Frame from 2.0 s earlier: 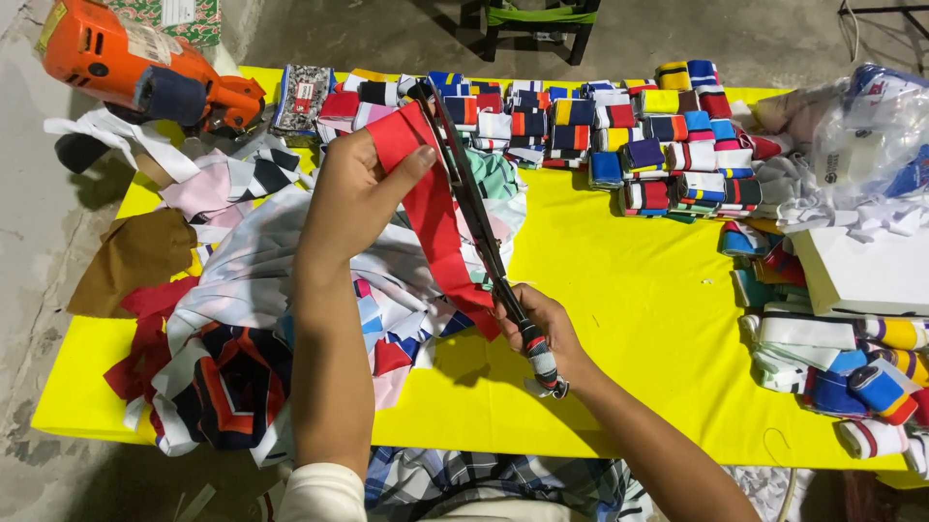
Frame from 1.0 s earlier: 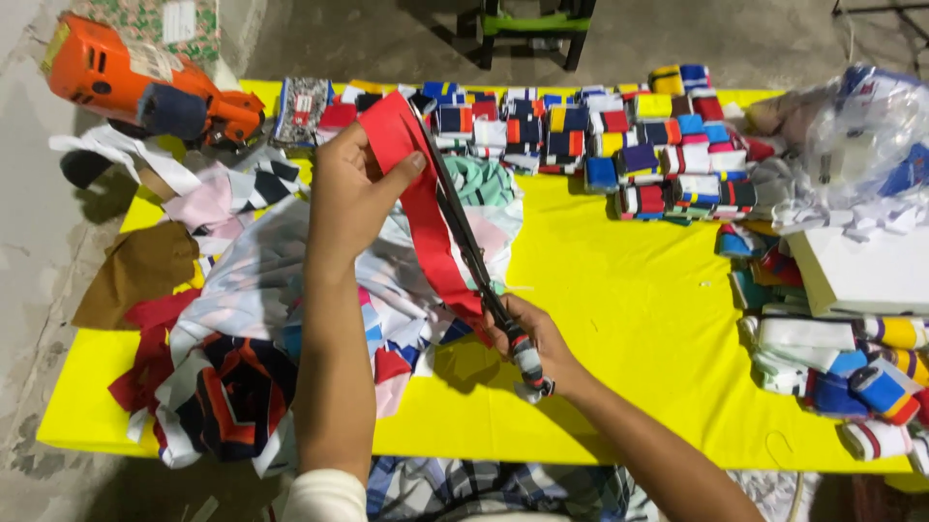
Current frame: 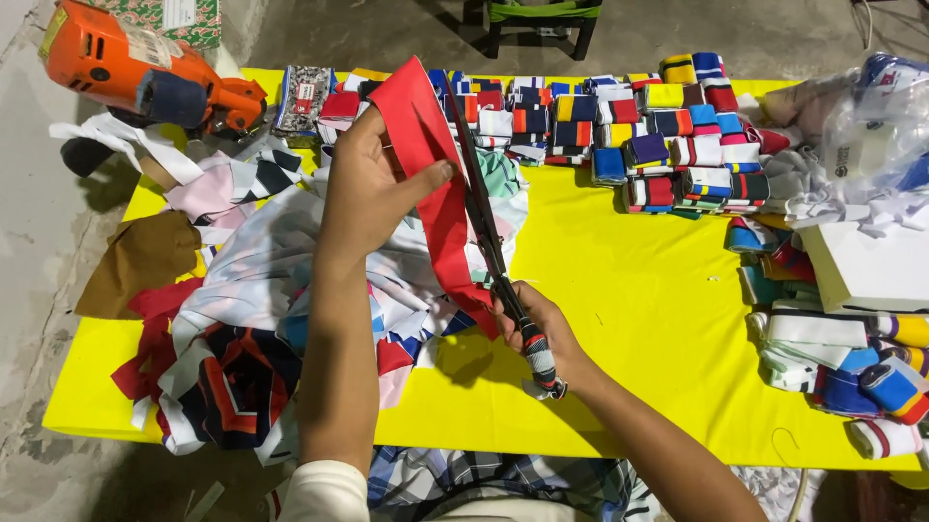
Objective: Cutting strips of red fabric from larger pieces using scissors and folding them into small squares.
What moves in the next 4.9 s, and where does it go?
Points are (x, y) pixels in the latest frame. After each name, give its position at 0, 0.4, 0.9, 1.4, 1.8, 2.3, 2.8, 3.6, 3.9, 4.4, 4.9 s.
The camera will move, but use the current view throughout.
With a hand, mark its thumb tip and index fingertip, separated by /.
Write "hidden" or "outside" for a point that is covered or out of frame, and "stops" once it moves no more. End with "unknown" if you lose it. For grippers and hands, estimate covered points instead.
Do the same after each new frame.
large black tailor's scissors: (491, 254) (496, 249) (497, 246) (497, 246) (499, 245) (502, 247) (503, 248) (499, 247) (527, 240) (586, 256) (554, 266)
red fabric strip with pink underside: (440, 196) (444, 197) (448, 197) (449, 198) (448, 197) (454, 197) (454, 198) (450, 197) (419, 194) (373, 240) (381, 257)
left hand: (454, 167)/(436, 114) (461, 171)/(440, 110) (463, 172)/(443, 115) (472, 166)/(451, 108) (465, 165)/(443, 116) (468, 183)/(448, 125) (476, 179)/(453, 122) (471, 179)/(438, 139) (432, 161)/(394, 107) (358, 117)/(322, 155) (395, 202)/(387, 202)
right hand: (498, 333)/(491, 314) (500, 328)/(494, 309) (502, 328)/(497, 308) (505, 322)/(501, 307) (507, 323)/(503, 317) (502, 327)/(500, 314) (503, 325)/(503, 320) (500, 326)/(507, 324) (518, 311)/(520, 309) (595, 311)/(616, 309) (556, 294)/(555, 275)

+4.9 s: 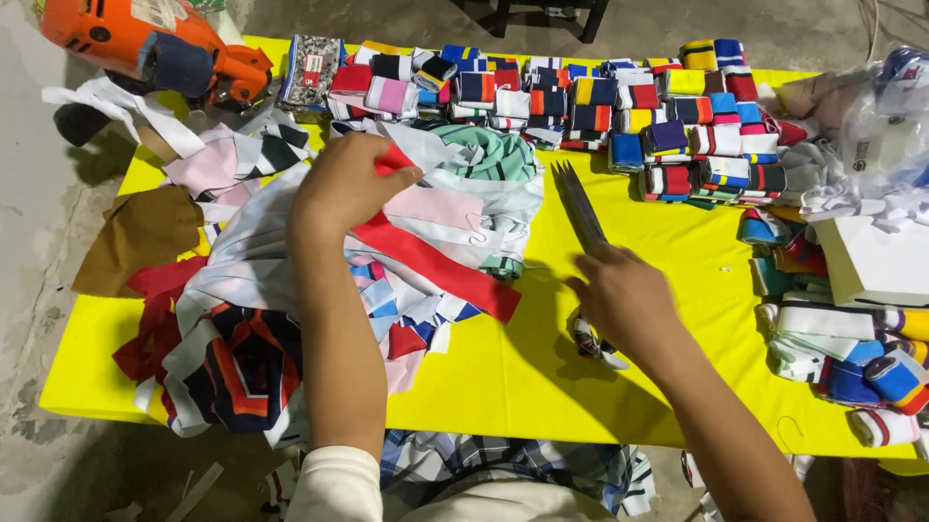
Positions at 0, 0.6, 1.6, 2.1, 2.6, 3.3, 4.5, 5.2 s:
large black tailor's scissors: (595, 254) (629, 275) stops
red fabric strip with pink underside: (399, 239) (427, 253) (494, 239) (471, 226) (497, 231) (497, 224) (541, 139) (500, 225)
left hand: (417, 182)/(406, 182) (451, 192)/(452, 165) (548, 196)/(559, 205) (497, 177)/(512, 141) (510, 202)/(530, 118) (489, 218)/(507, 146) (291, 101)/(274, 87) (510, 183)/(517, 172)
right hand: (573, 282)/(572, 262) (511, 216)/(496, 210) (536, 219)/(520, 204) (821, 169)/(818, 159) (651, 215)/(610, 219) (553, 184)/(531, 158) (785, 90)/(805, 81) (514, 255)/(495, 191)

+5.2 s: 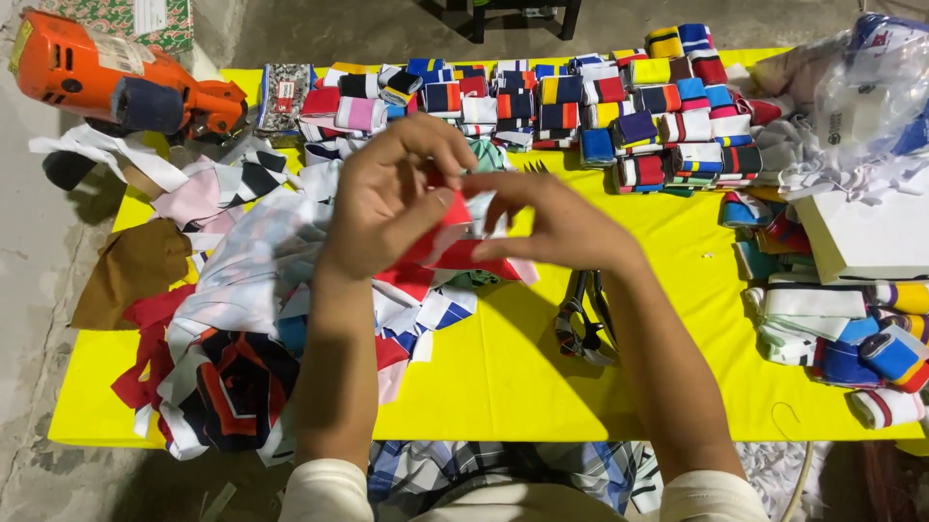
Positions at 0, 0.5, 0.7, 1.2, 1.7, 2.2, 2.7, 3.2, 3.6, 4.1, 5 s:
large black tailor's scissors: (585, 280) (585, 280) (585, 280) (600, 260) (643, 310) (615, 324) stops
red fabric strip with pink underside: (443, 232) (502, 186) (426, 177) (406, 171) (412, 175) (445, 159) (500, 169) (543, 159) (478, 182) (485, 194) (514, 216)
left hand: (450, 189)/(451, 178) (484, 223)/(496, 225) (431, 189)/(431, 201) (411, 171)/(408, 196) (406, 172)/(414, 182) (448, 177)/(467, 187) (492, 223)/(508, 172) (445, 219)/(457, 213) (464, 174)/(431, 81) (473, 182)/(466, 118) (482, 183)/(496, 191)
right hand: (473, 259)/(451, 197) (544, 157)/(527, 138) (567, 236)/(590, 223) (598, 271)/(624, 264) (644, 323)/(652, 309) (586, 280)/(572, 231) (535, 137)/(522, 141) (672, 81)/(672, 68) (507, 186)/(497, 138) (488, 212)/(481, 208) (507, 193)/(509, 180)

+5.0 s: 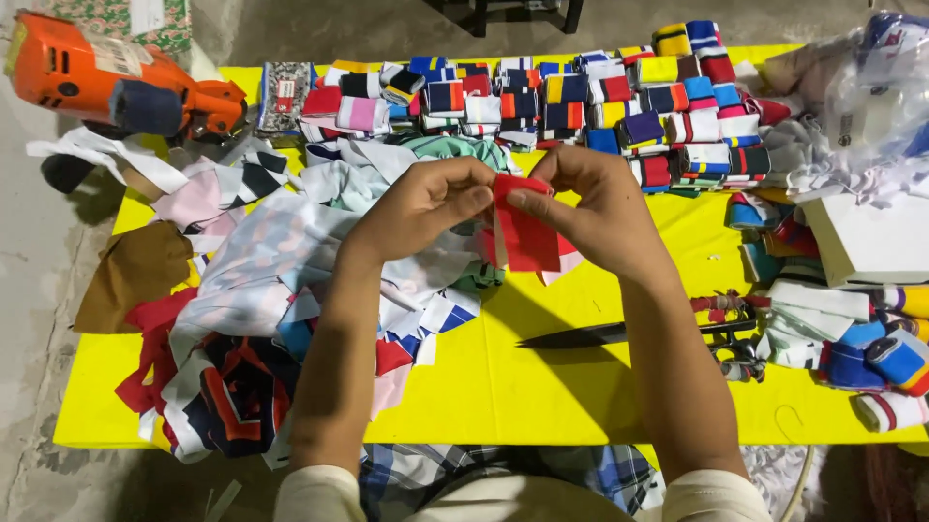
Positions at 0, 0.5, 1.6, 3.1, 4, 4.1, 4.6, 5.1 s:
red fabric strip with pink underside: (525, 225) (509, 195) (495, 207) (499, 187) (506, 187) stops
left hand: (494, 192)/(507, 200) (511, 189)/(507, 190) (497, 176)/(500, 176) (503, 174)/(501, 184) (503, 182)/(506, 179) (501, 181)/(505, 177) (491, 181)/(500, 174) (495, 182)/(500, 161)
right hand: (518, 202)/(521, 188) (510, 182)/(508, 182) (506, 172)/(502, 207) (509, 185)/(505, 191) (514, 183)/(512, 188) (516, 183)/(512, 182) (524, 184)/(513, 175) (521, 179)/(519, 163)

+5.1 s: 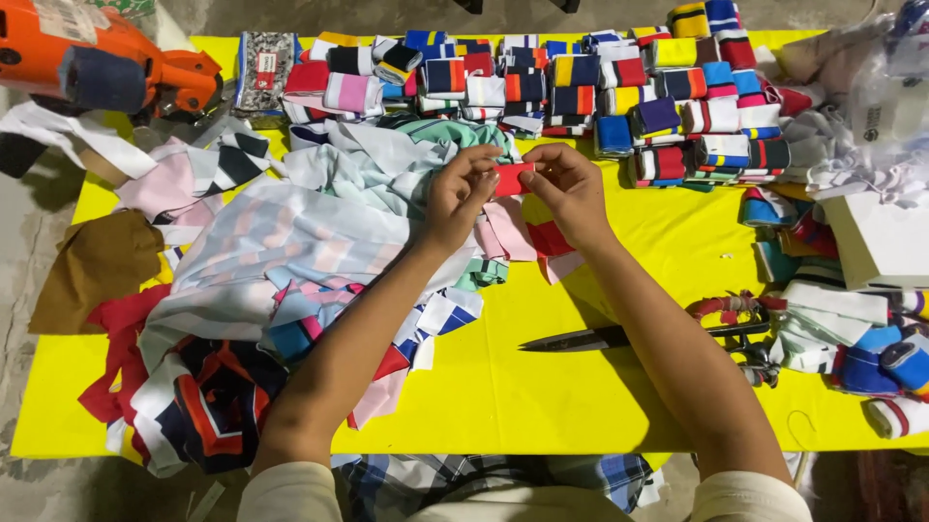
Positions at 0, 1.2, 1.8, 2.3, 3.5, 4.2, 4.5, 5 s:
left hand: (496, 176)/(502, 153) (498, 174)/(505, 173) (502, 174)/(503, 163) (502, 169)/(504, 171) stops
right hand: (524, 173)/(522, 156) (513, 175)/(498, 157) (509, 185)/(508, 181) (514, 175)/(508, 179) (530, 167)/(515, 175) (539, 163)/(521, 168) (535, 164)/(518, 168) (529, 169)/(514, 176)

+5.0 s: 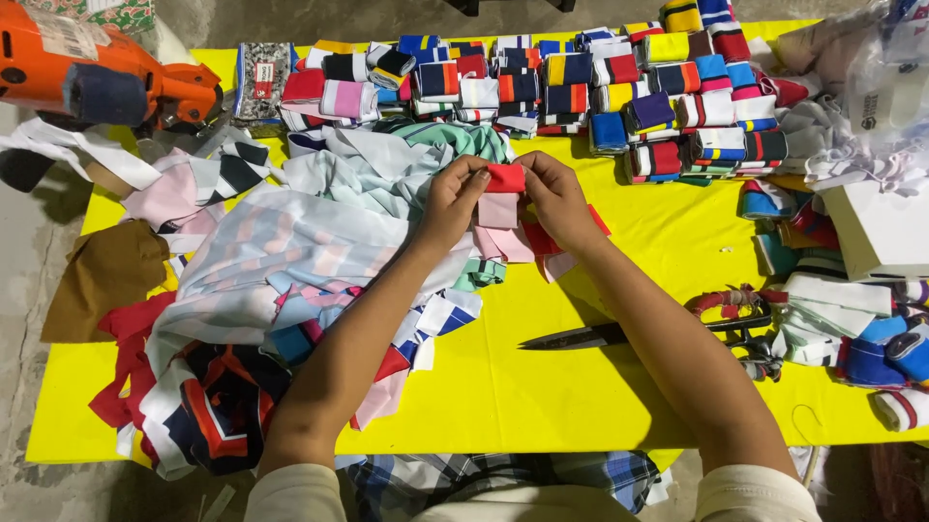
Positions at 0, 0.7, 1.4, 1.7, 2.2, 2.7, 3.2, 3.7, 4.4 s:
right hand: (523, 168)/(508, 175) (521, 170)/(510, 177) (522, 169)/(505, 173) (518, 180)/(504, 178) (526, 183)/(507, 173) (526, 168)/(506, 168) (507, 188)/(502, 176) (504, 185)/(501, 177) (506, 179)/(504, 178)

